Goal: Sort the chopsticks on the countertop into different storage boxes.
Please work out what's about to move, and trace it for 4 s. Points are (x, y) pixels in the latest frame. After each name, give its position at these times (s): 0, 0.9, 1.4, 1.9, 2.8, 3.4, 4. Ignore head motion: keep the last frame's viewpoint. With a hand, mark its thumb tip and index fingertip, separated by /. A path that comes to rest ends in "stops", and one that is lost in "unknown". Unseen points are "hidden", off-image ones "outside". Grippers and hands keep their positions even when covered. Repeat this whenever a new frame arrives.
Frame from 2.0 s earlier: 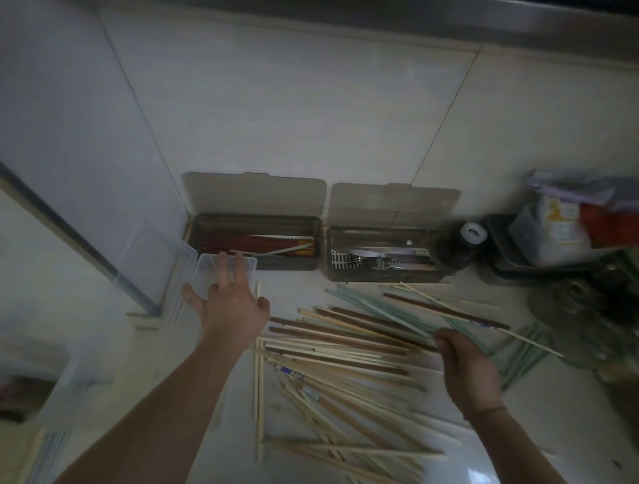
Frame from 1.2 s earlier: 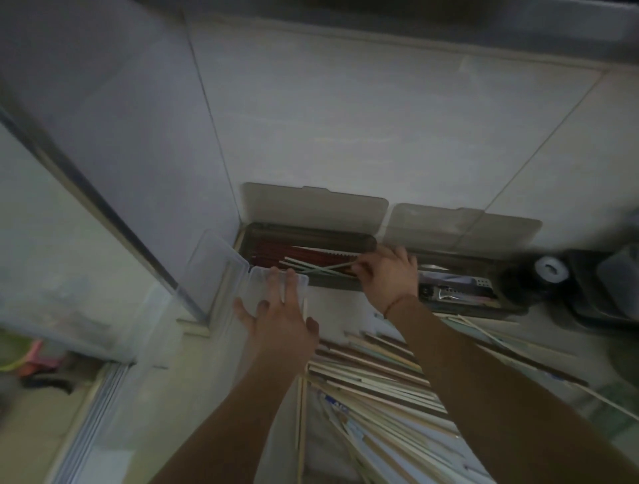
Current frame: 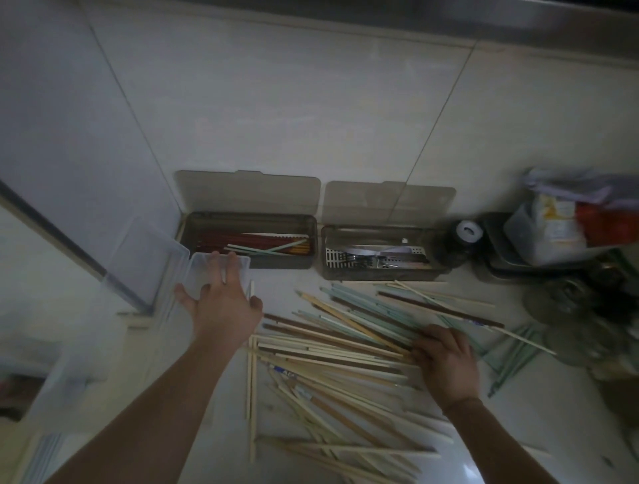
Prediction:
mint green chopstick: hidden hidden (418, 329) (395, 298) (295, 233) (267, 244) (267, 244)
pale wooden chopstick: (351, 321) (358, 312) stops
right hand: (418, 353)/(418, 352) (408, 344)/(407, 344) (454, 346)/(447, 338) (447, 295)/(448, 282) (336, 230)/(341, 228) (380, 279)/(378, 277) (384, 354)/(380, 351)

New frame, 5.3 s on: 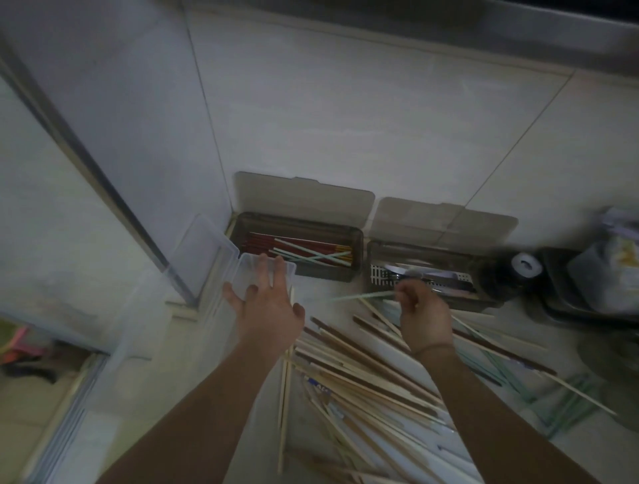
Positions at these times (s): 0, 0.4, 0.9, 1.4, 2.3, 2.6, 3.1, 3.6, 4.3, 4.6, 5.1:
mint green chopstick: (367, 295) (341, 240) (303, 257) (303, 257) (303, 257) (303, 257) hidden hidden hidden hidden hidden
mint green chopstick: hidden hidden hidden hidden (442, 341) (484, 332) (332, 243) (315, 244) stops
mint green chopstick: hidden hidden hidden hidden hidden hidden hidden hidden (428, 345) (430, 347) (400, 279)
pale wooden chopstick: (391, 327) (391, 327) (391, 327) (391, 327) (391, 327) (391, 327) (391, 327) (391, 327) (404, 340) (403, 346) (403, 346)
dark brown chopstick: hidden hidden hidden hidden (440, 346) (440, 346) (440, 346) (440, 346) (425, 349) stops
left hand: (299, 302)/(277, 256) (302, 309)/(279, 266) (304, 340)/(282, 290) (292, 339)/(272, 295) (298, 344)/(281, 295) (293, 339)/(275, 292) (291, 337)/(276, 293) stops
right hand: (402, 294)/(395, 292) (382, 241)/(378, 238) (430, 271)/(428, 273) (458, 380)/(457, 380) (481, 382)/(475, 377) (525, 340)/(518, 339) (367, 244)/(365, 244) (424, 276)/(422, 272) (471, 390)/(470, 390) (469, 394)/(467, 399) (440, 304)/(428, 307)

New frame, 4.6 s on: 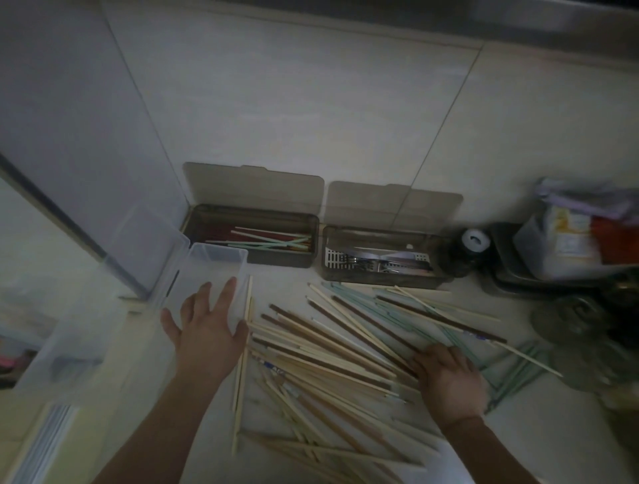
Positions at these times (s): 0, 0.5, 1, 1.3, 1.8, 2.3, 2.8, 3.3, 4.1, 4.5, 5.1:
mint green chopstick: (384, 324) (348, 259) (262, 229) (271, 230) (271, 230) (271, 230) hidden hidden hidden hidden hidden
mint green chopstick: hidden hidden hidden hidden (398, 324) (389, 291) (256, 221) (257, 229) (272, 233) hidden hidden
mint green chopstick: hidden hidden hidden hidden hidden hidden hidden hidden (391, 330) (376, 271) (249, 234)
right hand: (420, 366)/(420, 371) (387, 280)/(376, 284) (291, 248)/(287, 241) (407, 287)/(398, 279) (432, 361)/(424, 354) (411, 309)/(407, 308) (289, 249)/(272, 233) (272, 262)/(267, 241) (428, 359)/(424, 352) (404, 298)/(401, 290) (290, 250)/(280, 246)

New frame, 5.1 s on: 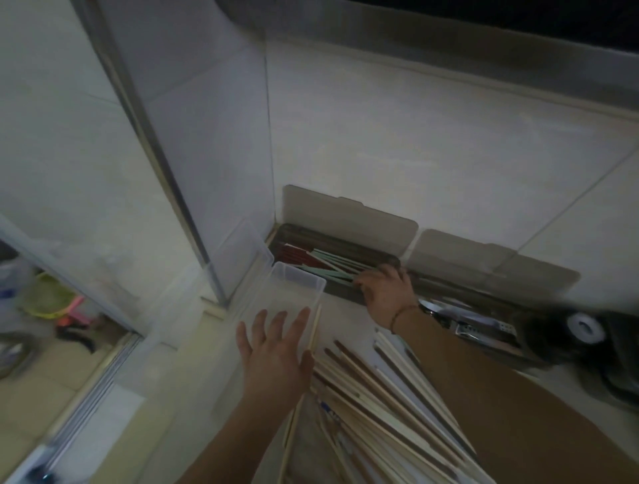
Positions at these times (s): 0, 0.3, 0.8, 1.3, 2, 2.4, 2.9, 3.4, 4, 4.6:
mint green chopstick: (332, 264) (345, 272) (345, 272) hidden hidden hidden hidden hidden hidden hidden
mint green chopstick: (431, 373) (431, 373) (432, 374) (425, 301) (346, 273) (346, 273) hidden hidden hidden hidden
mint green chopstick: hidden hidden hidden hidden hidden (416, 364) (429, 388) (431, 319) (329, 255) (351, 267)
dark brown chopstick: hidden hidden hidden hidden hidden (426, 382) (461, 426) hidden hidden hidden
right hand: (365, 287)/(354, 280) (431, 325)/(426, 316) (460, 428)/(462, 421) (461, 338)/(453, 329) (394, 302)/(390, 299) (440, 400)/(438, 389) (439, 398)/(437, 395) (430, 339)/(415, 333) (330, 267)/(339, 268) (450, 366)/(445, 364)

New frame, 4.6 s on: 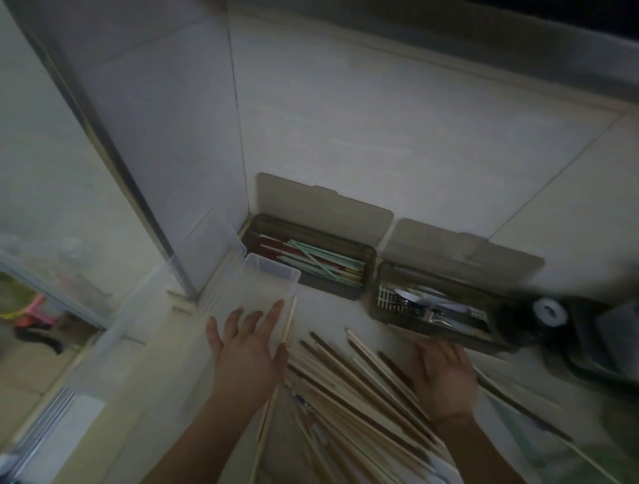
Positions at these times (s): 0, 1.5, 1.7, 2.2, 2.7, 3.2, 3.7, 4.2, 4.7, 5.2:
mint green chopstick: (424, 344) (363, 281) (330, 248) (326, 255) (326, 255) hidden hidden hidden hidden hidden
mint green chopstick: hidden hidden hidden hidden hidden (488, 433) (472, 426) (434, 347) (315, 263) (322, 266)
dark brown chopstick with label: (504, 398) (504, 398) (506, 399) (508, 400) (511, 400) (442, 417) (435, 409) stops
right hand: (422, 353)/(418, 352) (379, 310)/(371, 290) (356, 278)/(345, 255) (369, 293)/(356, 276) (475, 410)/(489, 394) (421, 438)/(423, 402) (506, 466)/(498, 456) (461, 377)/(451, 359) (349, 279)/(331, 270) (482, 381)/(475, 378)

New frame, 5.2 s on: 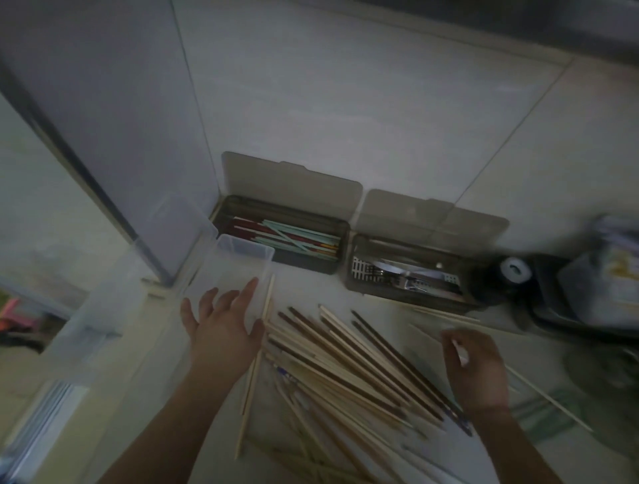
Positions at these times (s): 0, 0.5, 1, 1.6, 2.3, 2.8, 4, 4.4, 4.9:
mint green chopstick: (538, 405) (537, 405) (311, 253) (294, 239) (294, 239) hidden hidden hidden hidden
mint green chopstick: (543, 412) (543, 412) hidden hidden (533, 415) (438, 363) (300, 238) stops
right hand: (451, 338)/(446, 336) (459, 413)/(457, 410) (377, 298)/(358, 293) (310, 258)/(313, 257) (455, 415)/(453, 417) (443, 384)/(433, 385) (376, 269)/(370, 262) (475, 356)/(465, 342) (455, 342)/(454, 329)

